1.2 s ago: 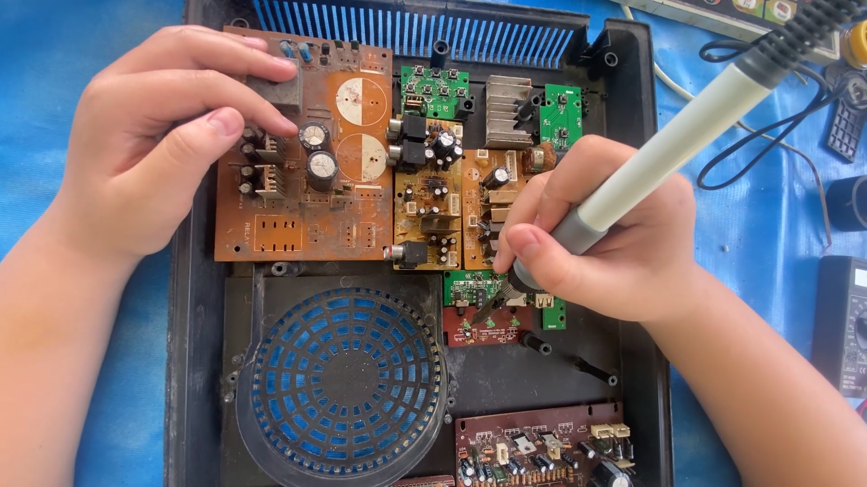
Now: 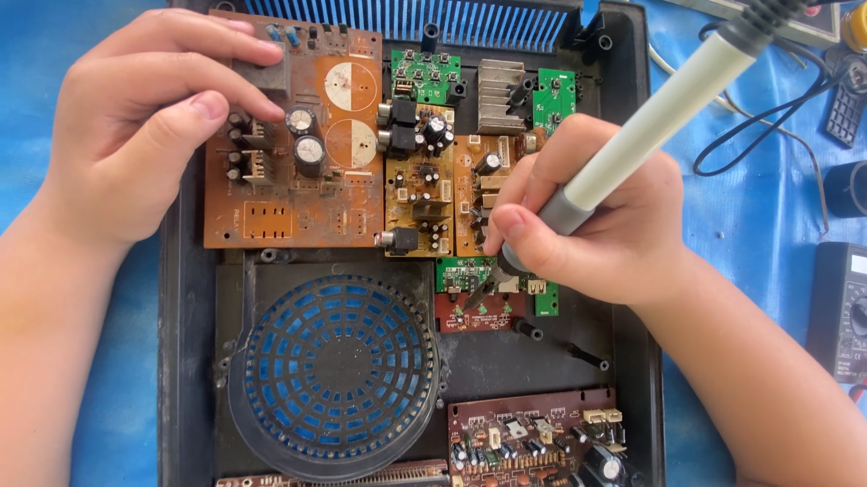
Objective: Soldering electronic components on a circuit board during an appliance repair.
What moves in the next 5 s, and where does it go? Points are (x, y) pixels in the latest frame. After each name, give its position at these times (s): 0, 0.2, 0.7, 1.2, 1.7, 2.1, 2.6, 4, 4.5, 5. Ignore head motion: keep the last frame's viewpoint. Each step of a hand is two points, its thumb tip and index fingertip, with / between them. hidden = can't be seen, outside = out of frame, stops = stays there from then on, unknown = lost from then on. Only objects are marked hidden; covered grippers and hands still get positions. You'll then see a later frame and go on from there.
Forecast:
white and gray soldering iron: (615, 160) (622, 157) outside outside (825, 267) (811, 283) (802, 308) (823, 346) (839, 355) outside
left hand: (220, 106)/(267, 120) (214, 100)/(265, 112) (68, 5)/(158, 25) (125, 25)/(206, 53) (184, 60)/(248, 77) (162, 67)/(230, 84) (181, 89)/(241, 102) (190, 92)/(242, 107) stops
right hand: (502, 221)/(545, 211) (520, 204)/(558, 196) (822, 153)/(862, 141) (765, 234)/(761, 247) (772, 335)/(731, 327) (755, 342)/(721, 356) (734, 375)/(725, 386) (707, 421)/(732, 435) (711, 427)/(734, 442) (728, 448)/(744, 455)

